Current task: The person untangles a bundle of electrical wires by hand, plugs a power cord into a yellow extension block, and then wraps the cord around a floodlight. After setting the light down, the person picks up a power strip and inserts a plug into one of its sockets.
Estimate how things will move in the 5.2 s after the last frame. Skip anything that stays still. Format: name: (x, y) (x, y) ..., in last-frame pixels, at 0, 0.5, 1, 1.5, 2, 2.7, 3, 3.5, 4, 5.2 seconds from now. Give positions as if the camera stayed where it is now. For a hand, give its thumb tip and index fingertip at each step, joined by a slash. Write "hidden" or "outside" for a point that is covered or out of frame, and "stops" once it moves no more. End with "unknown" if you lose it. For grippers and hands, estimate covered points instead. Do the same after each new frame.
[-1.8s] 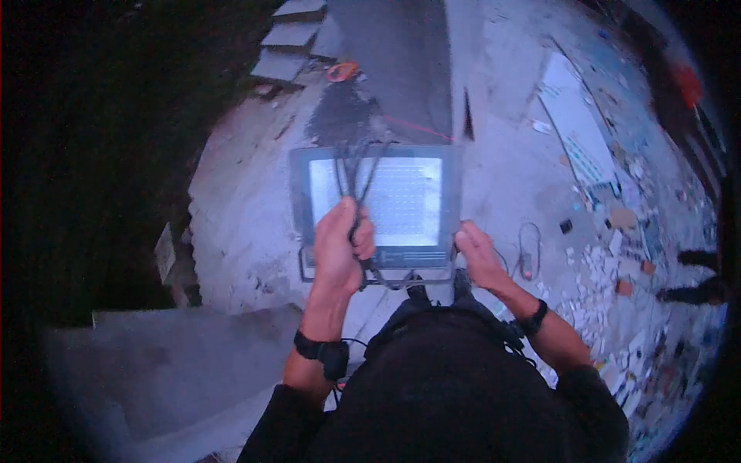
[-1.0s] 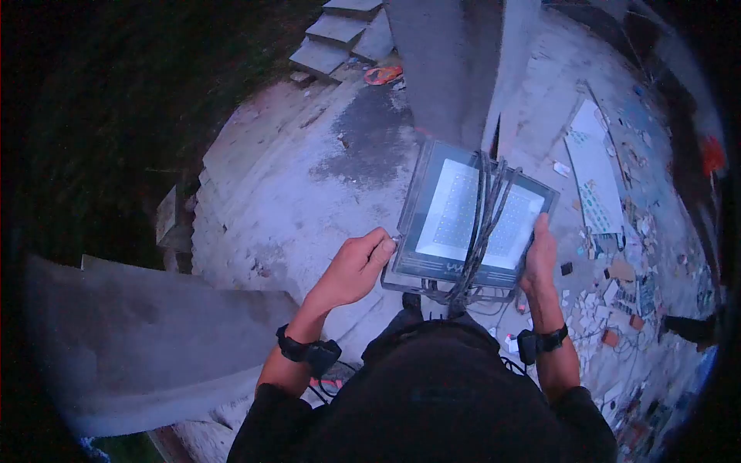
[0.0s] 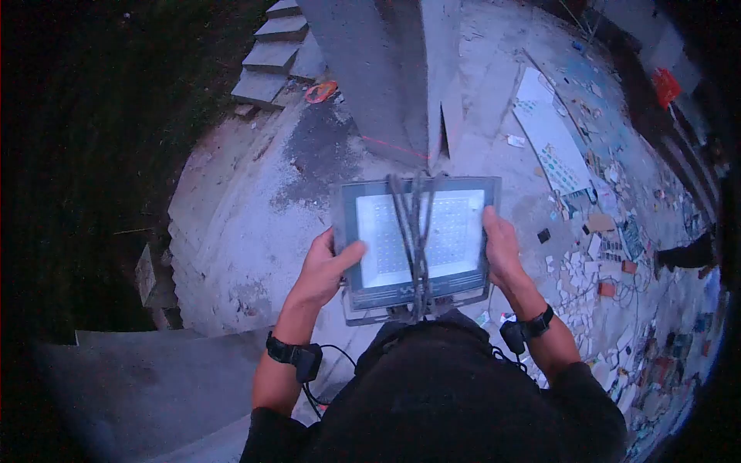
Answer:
grey LED floodlight: (417, 241) (391, 254) (326, 236) (319, 249) (326, 280) (335, 196) (408, 290) (334, 243) (311, 251) (297, 239)
black power cord with white plug: (416, 241) (414, 253) (327, 235) (498, 177) (491, 247) (295, 225) (414, 279) (417, 349) (497, 259) (508, 283)
left hand: (353, 242)/(359, 232) (359, 262)/(352, 239) (276, 237)/(275, 225) (259, 255)/(254, 238) (282, 300)/(276, 277) (212, 224)/(215, 203) (328, 299)/(318, 257) (278, 248)/(273, 231) (242, 248)/(242, 239) (263, 230)/(256, 231)
right hand: (489, 208)/(471, 215) (450, 214)/(438, 207) (479, 232)/(482, 229) (571, 169)/(567, 173) (639, 191)/(633, 192) (474, 200)/(464, 192) (413, 200)/(384, 205) (466, 305)/(463, 293) (616, 169)/(610, 172) (647, 235)/(644, 235)

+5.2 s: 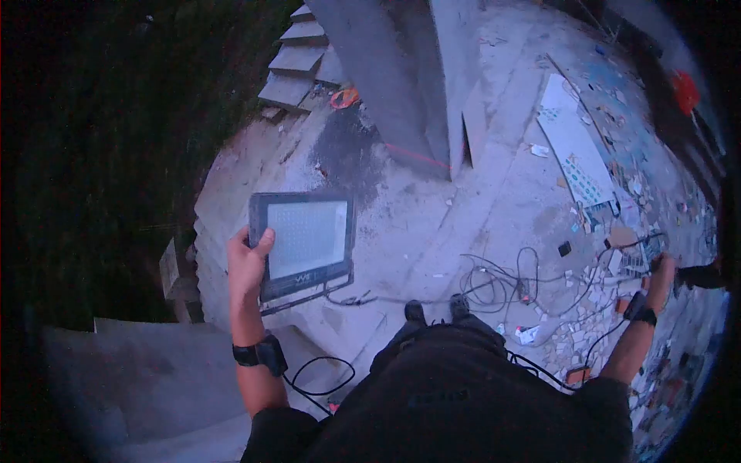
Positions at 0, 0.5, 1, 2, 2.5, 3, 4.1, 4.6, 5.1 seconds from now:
grey LED floodlight: (303, 241) (460, 185) (616, 197) (500, 223) (502, 216) (506, 203) (505, 212) stops
black power cord with white plug: (521, 295) (495, 278) stops
left hand: (272, 232)/(267, 232) (434, 160)/(431, 154) (395, 111)/(400, 111) (483, 212)/(488, 222) (482, 202)/(494, 211) (445, 193)/(444, 194) (515, 215)/(504, 210) (507, 216)/(501, 212) (499, 221)/(494, 213)
right hand: (664, 250)/(661, 250) (523, 175)/(525, 146) (642, 198)/(655, 213) (517, 224)/(514, 233) (517, 216)/(516, 224) (512, 200)/(519, 206) (503, 231)/(506, 230) (503, 230)/(504, 232) (495, 272)/(496, 269)

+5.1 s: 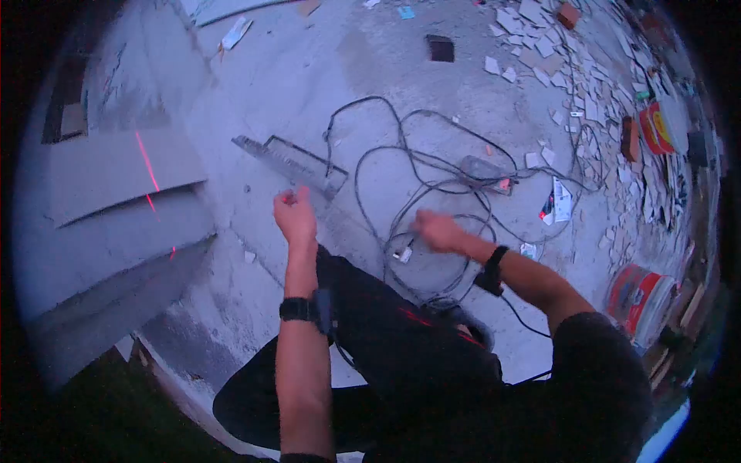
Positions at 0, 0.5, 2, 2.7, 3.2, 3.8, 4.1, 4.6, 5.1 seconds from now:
black power cord with white plug: (403, 253) (482, 182) (405, 198) (608, 217) (466, 205) (346, 190) (364, 185) (423, 183) (472, 193)
dusty grey and red power strip: (486, 175) (486, 175) (486, 175) (486, 175) (486, 175) (485, 174) (557, 210) (692, 305) (501, 244)
left hand: (301, 187)/(279, 190) (404, 226)/(387, 216) (443, 233)/(443, 241) (437, 185)/(427, 198) (528, 246)/(515, 250) (434, 227)/(431, 230) (439, 230)/(426, 217) (496, 254)/(476, 232) (528, 294)/(496, 233)
right hand: (422, 237)/(418, 228) (505, 198)/(493, 208) (510, 232)/(504, 234) (618, 252)/(613, 250) (518, 270)/(503, 267) (510, 181)/(507, 184) (573, 199)/(568, 196) unknown

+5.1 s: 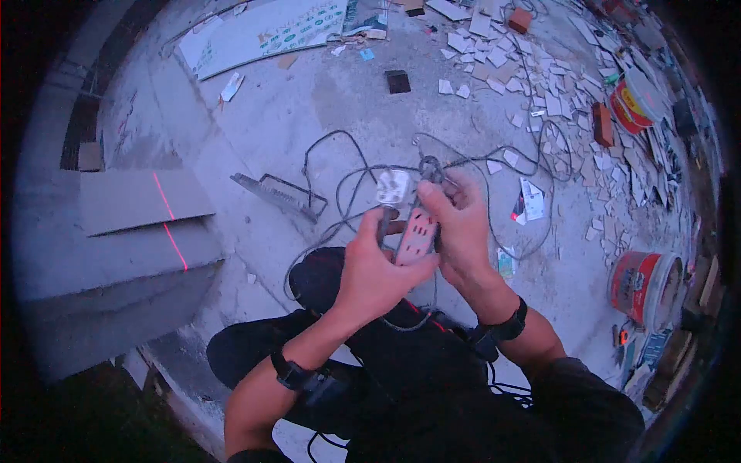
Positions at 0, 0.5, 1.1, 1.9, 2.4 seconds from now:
black power cord with white plug: (394, 189) (350, 177) (364, 180) (364, 201) (396, 223)
dusty grey and red power strip: (420, 226) (438, 209) (435, 197) (423, 194) (417, 187)
left hand: (432, 257)/(394, 208) (334, 196)/(360, 206) (338, 191)/(368, 185) (337, 210)/(375, 187) (394, 244)/(386, 210)
right hand: (430, 185)/(443, 175) (456, 175)/(430, 187) (452, 171)/(433, 173) (440, 164)/(431, 168) (439, 169)/(437, 161)

